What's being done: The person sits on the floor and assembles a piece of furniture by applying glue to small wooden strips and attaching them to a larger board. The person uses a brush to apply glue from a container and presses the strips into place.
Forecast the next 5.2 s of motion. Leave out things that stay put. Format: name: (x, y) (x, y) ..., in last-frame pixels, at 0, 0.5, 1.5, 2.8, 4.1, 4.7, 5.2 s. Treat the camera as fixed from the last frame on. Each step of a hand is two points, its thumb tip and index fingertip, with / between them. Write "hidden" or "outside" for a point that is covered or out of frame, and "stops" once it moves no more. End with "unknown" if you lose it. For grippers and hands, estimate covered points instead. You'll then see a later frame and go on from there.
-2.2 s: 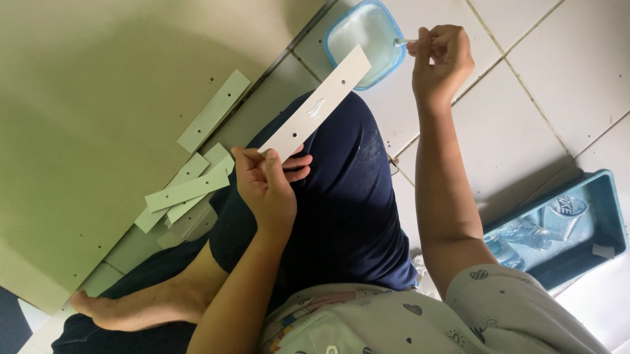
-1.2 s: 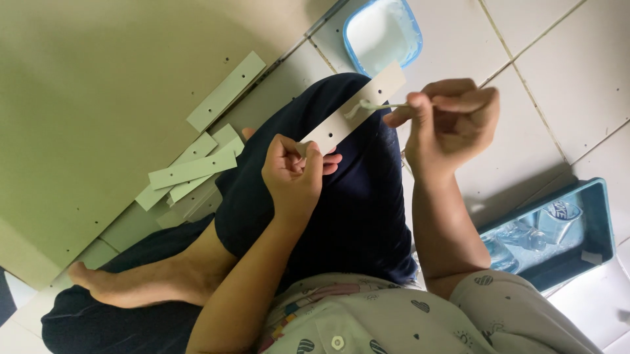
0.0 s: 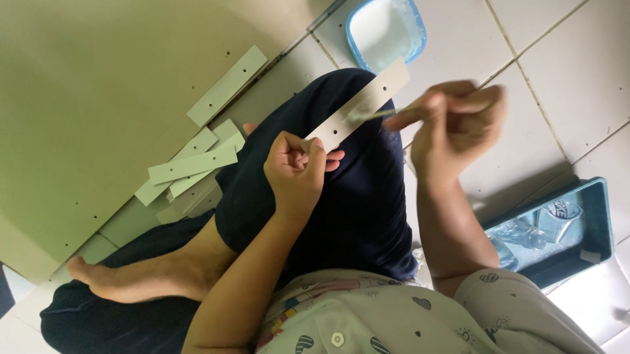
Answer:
thin glue brush: (386, 113) (402, 90) (376, 102) (382, 113) (393, 91) (372, 96) (376, 100)
right hand: (429, 98)/(448, 114) (440, 63)/(449, 81) (421, 63)/(431, 81) (421, 77)/(434, 91) (407, 74)/(431, 82) (407, 60)/(422, 68) (420, 56)/(430, 68)

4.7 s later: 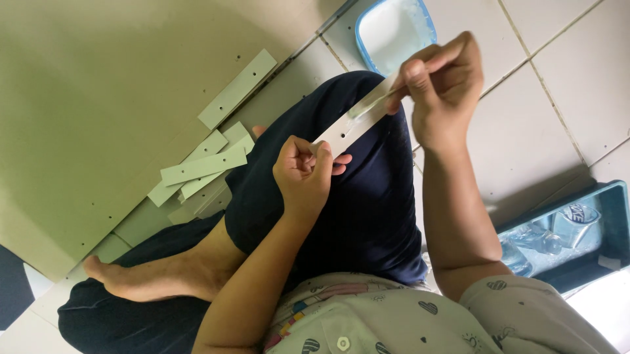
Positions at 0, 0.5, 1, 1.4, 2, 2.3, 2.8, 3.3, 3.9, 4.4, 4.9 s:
thin glue brush: (382, 98) (386, 102) (386, 94) (409, 88) (388, 110) (424, 93) (411, 108) (424, 102) (412, 109) (416, 106) (409, 103)
right hand: (417, 61)/(433, 69) (430, 57)/(440, 70) (434, 56)/(441, 68) (449, 49)/(457, 64) (434, 71)/(443, 82) (468, 63)/(477, 75) (449, 90)/(466, 95) (442, 98)/(471, 105) (442, 103)/(466, 103) (440, 102)/(460, 101) (439, 95)/(460, 97)

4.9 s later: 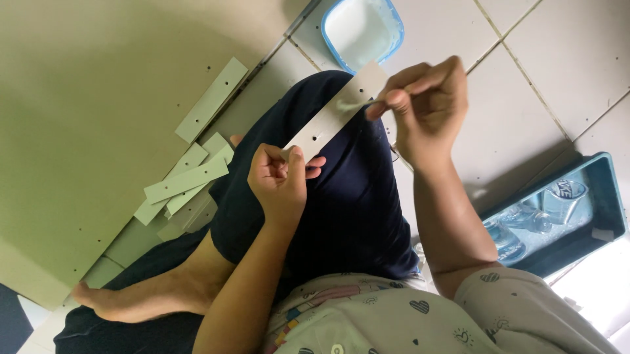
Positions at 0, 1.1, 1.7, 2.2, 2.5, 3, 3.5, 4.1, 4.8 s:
thin glue brush: (369, 103) (357, 92) (344, 113) (348, 112) (388, 87) (382, 93) (371, 103) (353, 121) (384, 82)
right hand: (395, 93)/(418, 92) (377, 74)/(405, 72) (376, 79)/(396, 80) (384, 64)/(397, 76) (422, 48)/(436, 62) (417, 55)/(431, 69) (400, 70)/(419, 80) (386, 100)/(405, 99) (404, 65)/(427, 76)

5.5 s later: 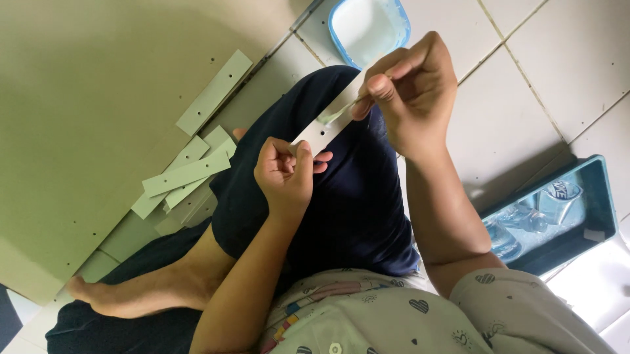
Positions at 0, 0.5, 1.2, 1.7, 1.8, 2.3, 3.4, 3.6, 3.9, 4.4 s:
thin glue brush: (351, 104) (349, 113) (390, 81) (387, 90) (376, 103) (375, 107) (361, 90) (392, 66) (364, 98) (365, 109)
right hand: (380, 74)/(403, 73) (377, 86)/(401, 84) (417, 61)/(436, 64) (423, 59)/(440, 68) (403, 71)/(419, 80) (411, 72)/(427, 82) (405, 40)/(419, 54) (430, 25)/(439, 41) (400, 49)/(415, 64) (406, 63)/(417, 77)

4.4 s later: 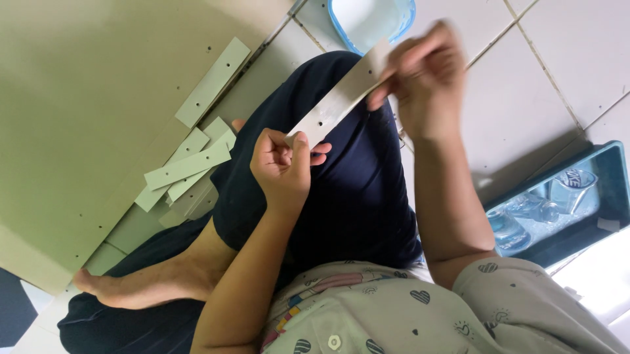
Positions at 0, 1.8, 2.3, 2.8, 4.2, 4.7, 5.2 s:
white strip with two holes: (342, 96) (103, 137) outside outside (89, 233) (94, 232) (100, 227)
left hand: (301, 134)/(295, 151) (123, 210)/(143, 204) outside/(22, 294) outside (77, 257)/(70, 262) (81, 255)/(68, 266) (88, 254)/(76, 261)

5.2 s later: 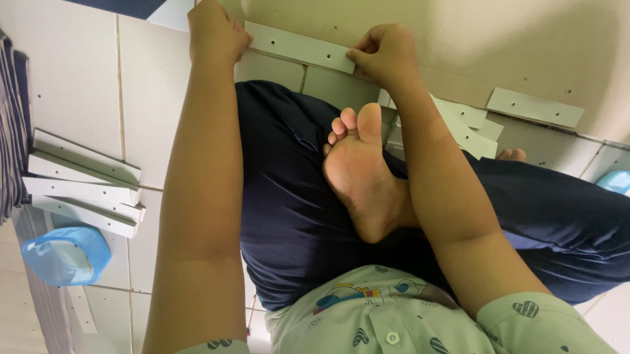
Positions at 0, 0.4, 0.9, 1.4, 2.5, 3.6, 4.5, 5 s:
white strip with two holes: (300, 48) (300, 48) (300, 48) (300, 47) (302, 46) (313, 53) (319, 54) (306, 49)
left hand: (240, 40)/(234, 35) (243, 38)/(238, 35) (237, 41)/(235, 34) (242, 35)/(231, 20) (250, 66)/(258, 65) (258, 66)/(262, 66) (267, 64)/(270, 63) (271, 61)/(276, 53)
right hand: (350, 54)/(357, 57) (350, 54)/(357, 56) (351, 54)/(357, 56) (351, 53)/(357, 56) (312, 75)/(295, 53) (340, 87)/(330, 62) (357, 93)/(343, 66) (313, 67)/(307, 48)

